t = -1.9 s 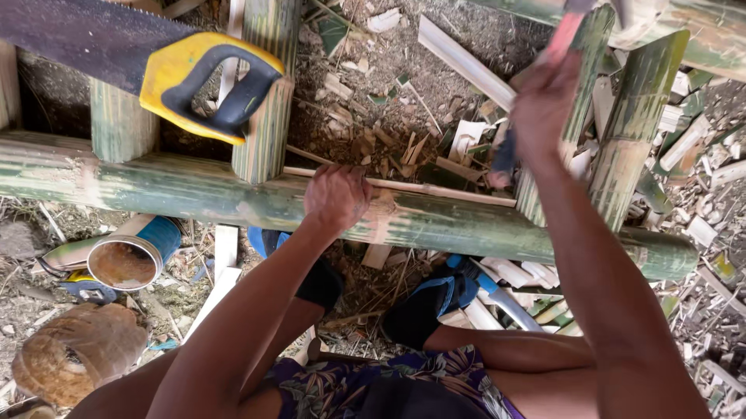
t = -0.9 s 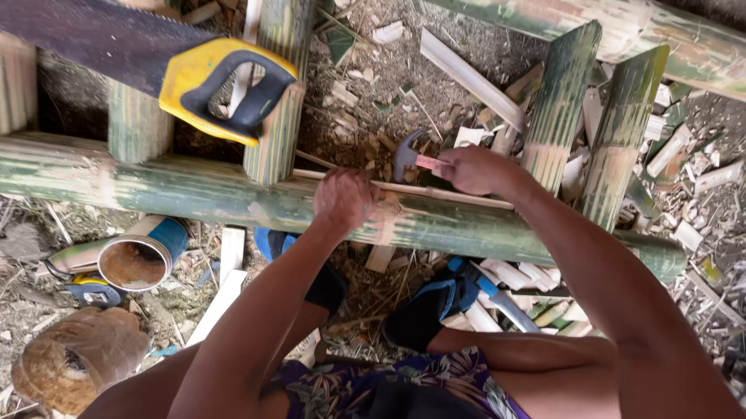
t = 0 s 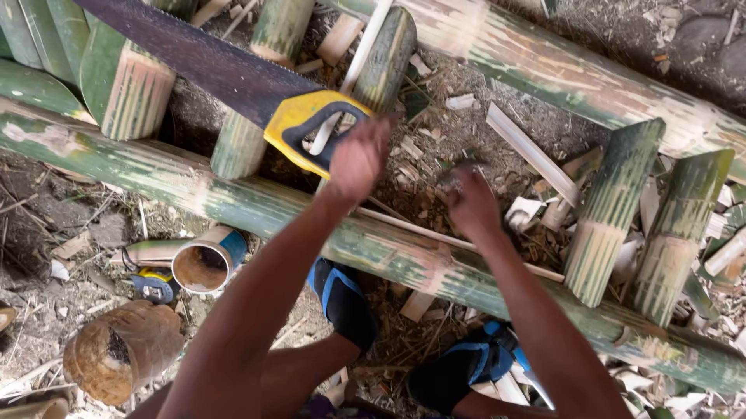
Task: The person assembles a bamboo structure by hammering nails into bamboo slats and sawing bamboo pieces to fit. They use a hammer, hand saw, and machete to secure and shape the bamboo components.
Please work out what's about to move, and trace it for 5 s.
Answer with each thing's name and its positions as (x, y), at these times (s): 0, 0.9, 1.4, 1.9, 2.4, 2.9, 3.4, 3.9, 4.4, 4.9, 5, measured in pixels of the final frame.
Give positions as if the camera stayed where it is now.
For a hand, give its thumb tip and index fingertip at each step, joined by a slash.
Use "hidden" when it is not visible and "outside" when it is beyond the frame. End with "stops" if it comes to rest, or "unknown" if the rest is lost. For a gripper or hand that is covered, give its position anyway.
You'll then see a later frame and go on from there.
claw hammer with red and black handle: (459, 186) (467, 203) stops
hand saw with yellow handle: (233, 81) (233, 81) (233, 81) (233, 81) (186, 112) (453, 75) (469, 32) (445, 21) (430, 12) stops
thin green bamboo slat: (366, 47) (451, 169) (470, 240) (360, 230) (308, 122) (378, 61) (393, 59) (383, 93) (384, 92) (383, 86) (388, 81)
left hand: (379, 132)/(386, 130) (436, 184)/(448, 174) (411, 246)/(436, 237) (396, 248)/(419, 232) (331, 49)/(311, 10) (374, 85)/(375, 59) (390, 81)/(383, 53) (391, 83)/(378, 77) (393, 74)/(387, 93) (395, 77)/(387, 91) (395, 71)/(386, 87)
right hand: (454, 194)/(454, 175) (485, 240)/(444, 209) (426, 310)/(455, 264) (456, 273)/(438, 250) (307, 229)/(286, 186) (483, 180)/(491, 159) (483, 89)/(510, 66) (473, 85)/(500, 72) (468, 85)/(494, 74) (467, 93)/(492, 81) (470, 95)/(492, 81)

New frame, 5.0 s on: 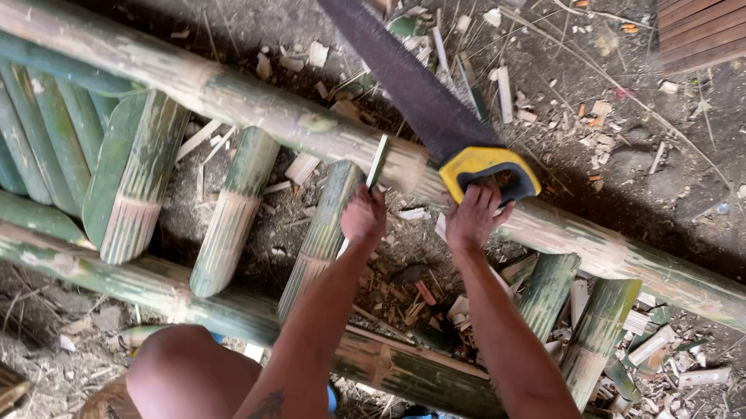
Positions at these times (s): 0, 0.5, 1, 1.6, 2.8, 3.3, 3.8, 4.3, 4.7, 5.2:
hand saw with yellow handle: (422, 99) (367, 209) outside outside (61, 409) (39, 414) outside outside outside outside
thin green bamboo slat: (366, 200) (215, 234) (128, 386) (151, 349) (168, 338) (161, 342) (169, 324) (144, 346) (151, 341) (153, 321)
left hand: (375, 186)/(368, 195) (227, 238)/(226, 238) (170, 328)/(185, 333) (174, 313)/(193, 313) (181, 300)/(195, 310) (173, 308)/(197, 303) (180, 297)/(199, 281) (161, 317)/(177, 316) (161, 318)/(174, 295) (172, 291)/(179, 301)
right hand: (448, 200)/(468, 192) (421, 252)/(447, 243) outside outside (221, 398)/(228, 390) (205, 399)/(210, 393) (204, 404)/(206, 395) outside (234, 409)/(240, 407) (218, 405)/(219, 395)

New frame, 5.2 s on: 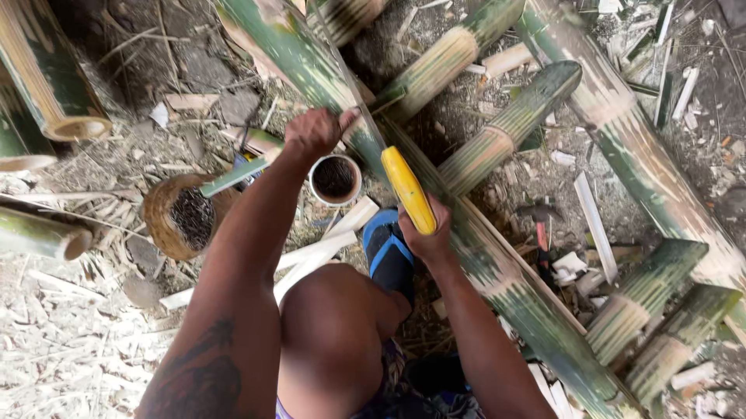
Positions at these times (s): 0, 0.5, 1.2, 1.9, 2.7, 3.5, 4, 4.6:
hand saw with yellow handle: (367, 116) (393, 142) (379, 161) (378, 177) (422, 142) (380, 171) (396, 186) (373, 120)
thin green bamboo slat: (305, 140) (300, 121) (301, 147) (280, 157) (297, 47) (298, 149) stops
left hand: (356, 118)/(327, 139) (359, 111)/(339, 92) (344, 130)/(347, 145) (336, 105)/(329, 126) outside (352, 114)/(333, 119) (357, 119)/(335, 143) (365, 122)/(337, 145)
right hand: (405, 210)/(407, 203) (429, 235)/(428, 232) (418, 256)/(424, 251) (426, 273)/(430, 264) (452, 262)/(457, 252) (416, 268)/(421, 265) (437, 280)/(439, 263) (412, 215)/(417, 214)

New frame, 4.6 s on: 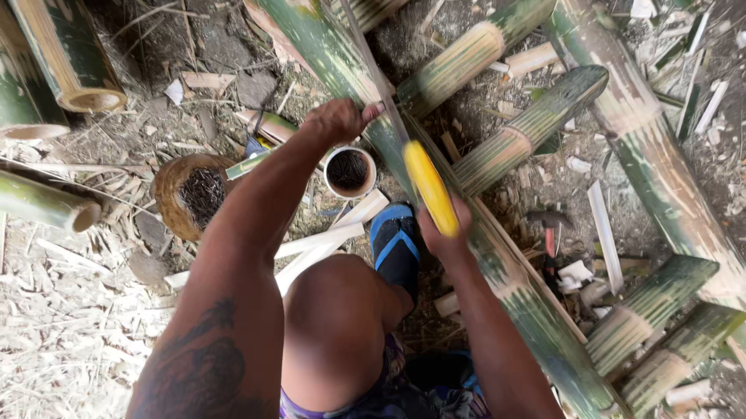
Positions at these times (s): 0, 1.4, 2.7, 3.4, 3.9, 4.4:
claw hammer with red and black handle: (550, 244) (550, 244) (550, 244) (544, 249) (547, 253) (477, 242)
hand saw with yellow handle: (390, 111) (391, 148) (473, 88) (481, 79) stops
thin green bamboo slat: (310, 137) (352, 123) (332, 104) (443, 199) (442, 216) (432, 198)
left hand: (379, 114)/(348, 136) (365, 113)/(367, 122) (332, 99)/(340, 111) (453, 213)/(443, 214) (452, 227)/(443, 227) (435, 236)/(429, 229)
right hand: (422, 209)/(427, 208) (424, 253)/(430, 247) (479, 194)/(490, 187) (526, 267)/(540, 258) (544, 260)/(556, 251) (469, 246)/(479, 230)

